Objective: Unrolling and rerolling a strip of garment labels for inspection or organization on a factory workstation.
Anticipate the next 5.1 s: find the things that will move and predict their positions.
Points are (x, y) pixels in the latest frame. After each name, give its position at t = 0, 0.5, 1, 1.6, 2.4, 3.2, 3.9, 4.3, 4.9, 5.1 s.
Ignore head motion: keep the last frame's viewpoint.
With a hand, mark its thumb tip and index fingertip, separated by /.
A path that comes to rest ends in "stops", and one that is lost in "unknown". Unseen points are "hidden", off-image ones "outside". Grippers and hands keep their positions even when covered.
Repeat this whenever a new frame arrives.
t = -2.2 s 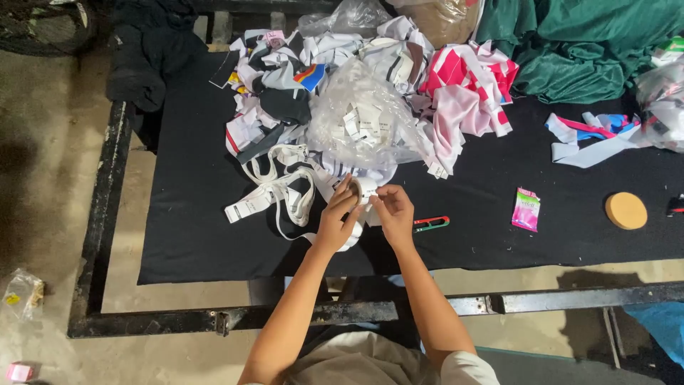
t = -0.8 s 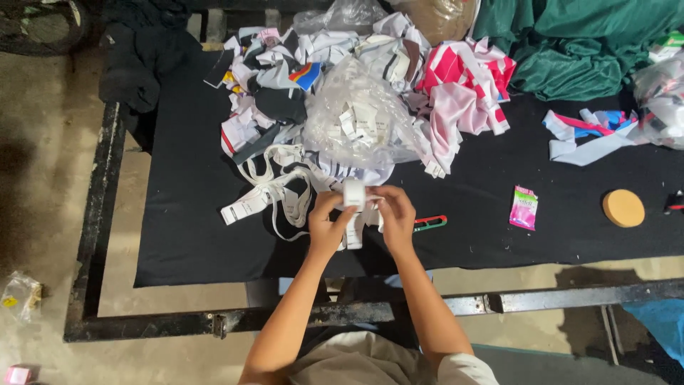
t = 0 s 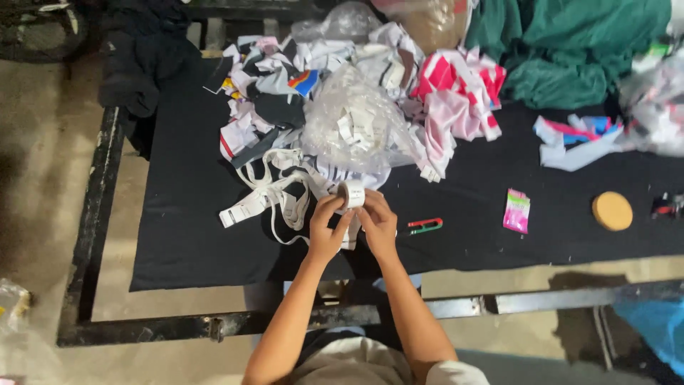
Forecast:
roll of white garment labels: (352, 194) (348, 199) (354, 201) (415, 171) (523, 159) (536, 169) (453, 161) (353, 194) stops
left hand: (351, 207)/(350, 199) (347, 212)/(347, 206) (355, 216)/(348, 205) (367, 232)/(361, 214) (286, 200)/(280, 196) (223, 146)/(235, 146) (264, 160)/(244, 149) (346, 206)/(342, 191) stops
right hand: (357, 207)/(356, 200) (355, 211)/(351, 203) (357, 208)/(356, 207) (428, 181)/(430, 188) (534, 168)/(529, 163) (550, 175)/(544, 167) (457, 169)/(454, 180) (356, 204)/(355, 200) (349, 209)/(351, 203) (348, 210)/(350, 206)

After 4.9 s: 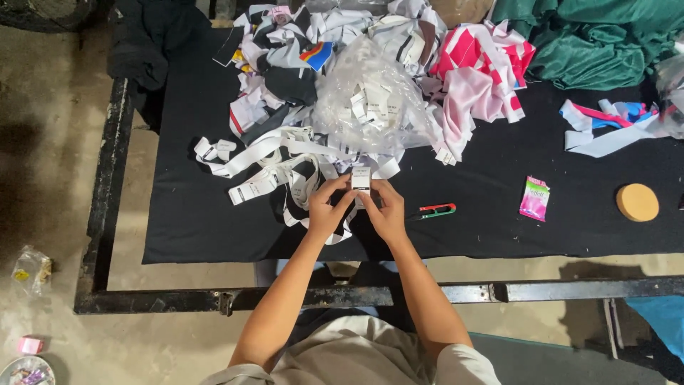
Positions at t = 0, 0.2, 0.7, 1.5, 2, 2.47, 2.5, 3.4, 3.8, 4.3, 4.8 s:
roll of white garment labels: (360, 179) (361, 179) (361, 180) (365, 179) (364, 178) (362, 179) (362, 178) (359, 182) (350, 189) (327, 184) (276, 163)
left hand: (355, 191)/(349, 175) (354, 191)/(350, 174) (355, 191)/(350, 175) (357, 193)/(353, 173) (360, 193)/(358, 184) (357, 192)/(355, 183) (356, 192)/(355, 183) (356, 189)/(355, 191) (353, 193)/(341, 171) (336, 182)/(329, 166) (250, 155)/(263, 143)
right hand: (360, 192)/(362, 185) (358, 193)/(361, 188) (357, 193)/(361, 190) (364, 188)/(365, 181) (364, 188)/(361, 179) (363, 187)/(363, 177) (363, 187)/(362, 177) (362, 191)/(362, 185) (356, 198)/(355, 200) (350, 200)/(357, 181) (387, 193)/(391, 188)

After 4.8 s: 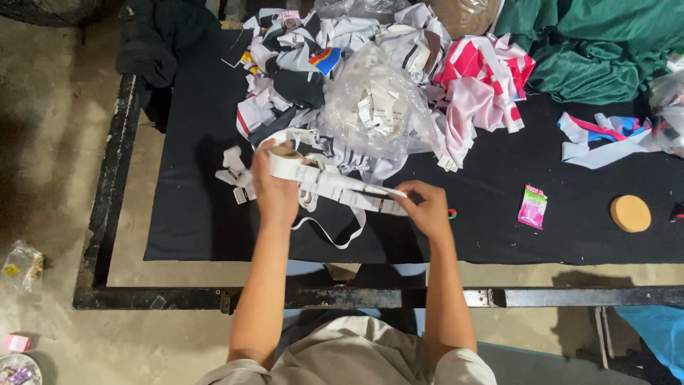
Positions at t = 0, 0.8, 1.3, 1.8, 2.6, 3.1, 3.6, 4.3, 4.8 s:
roll of white garment labels: (284, 161) (108, 133) (215, 105) (341, 142) (350, 162) (348, 182) (374, 183) (346, 179) (341, 181)
left hand: (260, 153)/(273, 141) (88, 141)/(105, 126) (197, 97)/(195, 87) (351, 139)/(352, 123) (342, 147)/(354, 140) (333, 166)/(349, 154) (374, 199)/(368, 199) (346, 191)/(342, 199) (340, 193)/(333, 203)
right hand: (391, 195)/(395, 191) (630, 153)/(639, 141) (536, 166)/(528, 135) (367, 168)/(376, 148) (369, 184)/(378, 162) (359, 201)/(358, 187) (380, 201)/(379, 188) (441, 182)/(435, 178) (533, 215)/(546, 219)

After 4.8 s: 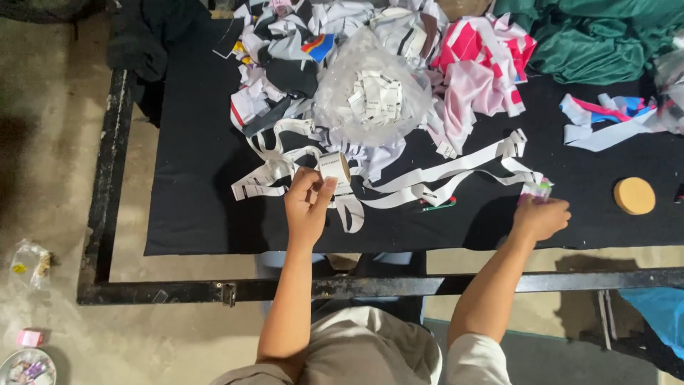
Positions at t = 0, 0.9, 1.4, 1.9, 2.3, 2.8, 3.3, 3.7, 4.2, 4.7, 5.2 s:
roll of white garment labels: (333, 168) (335, 159) (338, 150) (352, 156) (368, 171) (365, 180) (365, 183) (358, 185) (368, 180) (399, 167) (636, 119)
small pink packet: (534, 192) (665, 175) stops
left hand: (332, 180)/(326, 190) (332, 171)/(329, 182) (339, 159)/(334, 173) (352, 171)/(348, 171) (365, 189)/(357, 184) (365, 193)/(357, 188) (367, 196)/(361, 201) (360, 197)/(357, 202) (361, 187)/(357, 192) (374, 207)/(363, 191) (271, 170)/(257, 182)
right hand: (533, 199)/(547, 203) (579, 140)/(586, 142) (349, 170)/(350, 155) (357, 176)/(362, 162) (366, 190)/(369, 176) (364, 197)/(367, 186) (370, 201)/(371, 187) (362, 204)/(361, 193) (360, 199)/(365, 186) (402, 182)/(408, 179) (660, 128)/(628, 111)

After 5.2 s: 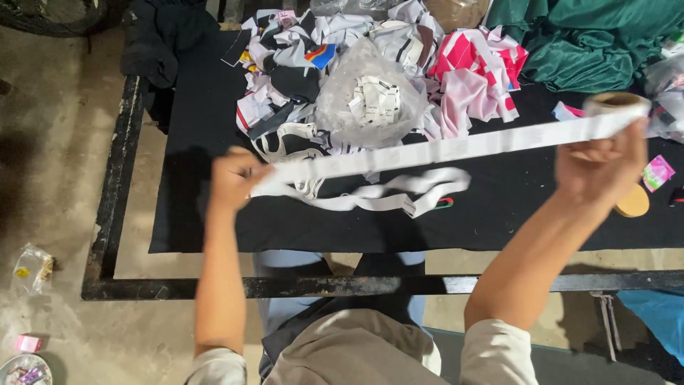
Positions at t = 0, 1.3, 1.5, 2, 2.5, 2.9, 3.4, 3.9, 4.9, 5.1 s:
roll of white garment labels: (617, 109) (391, 166) (390, 169) (387, 170) (369, 174) (395, 167) (430, 152) (409, 169) (375, 261) (381, 265)
left hand: (275, 168)/(261, 179) (385, 188)/(379, 173) (384, 190)/(382, 176) (384, 192)/(379, 177) (366, 178)/(364, 172) (389, 192)/(371, 198) (365, 193)/(346, 195) (354, 194)/(332, 196) (362, 243)/(387, 243) (364, 247)/(390, 250)
right hand: (641, 120)/(612, 105) (398, 170)/(393, 176) (396, 173)/(393, 179) (393, 173)/(387, 180) (366, 194)/(375, 188) (412, 175)/(404, 180) (453, 161)/(438, 165) (434, 176)/(418, 178) (385, 237)/(382, 254) (387, 237)/(387, 254)

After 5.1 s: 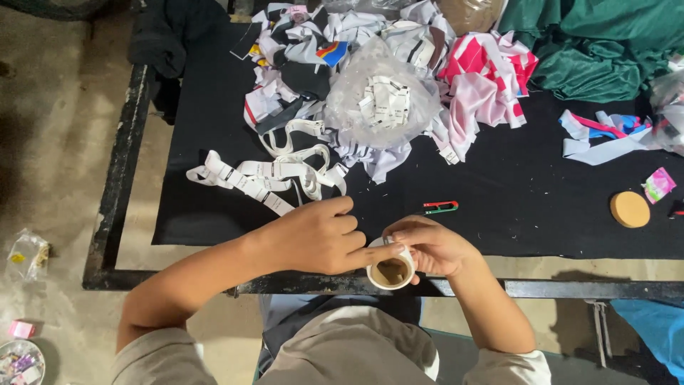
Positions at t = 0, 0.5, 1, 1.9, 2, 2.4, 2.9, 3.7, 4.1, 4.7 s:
roll of white garment labels: (390, 265) (387, 223) (391, 186) (378, 173) (377, 173) (375, 173) (390, 180) (397, 193) (398, 197) (400, 218)
left hand: (376, 247)/(403, 251) (373, 248)/(377, 237) (379, 211)/(380, 198) (382, 185)/(380, 193) (378, 184)/(377, 195) (372, 182)/(371, 179) (389, 194)/(377, 195) (401, 213)/(384, 215) (400, 218)/(401, 213) (386, 210)/(396, 196)
right hand: (395, 237)/(395, 255) (428, 194)/(386, 234) (398, 199)/(392, 196) (385, 190)/(382, 180) (381, 190)/(380, 180) (377, 187)/(376, 181) (395, 187)/(387, 185) (410, 205)/(397, 195) (414, 208)/(401, 194) (417, 217)/(407, 206)

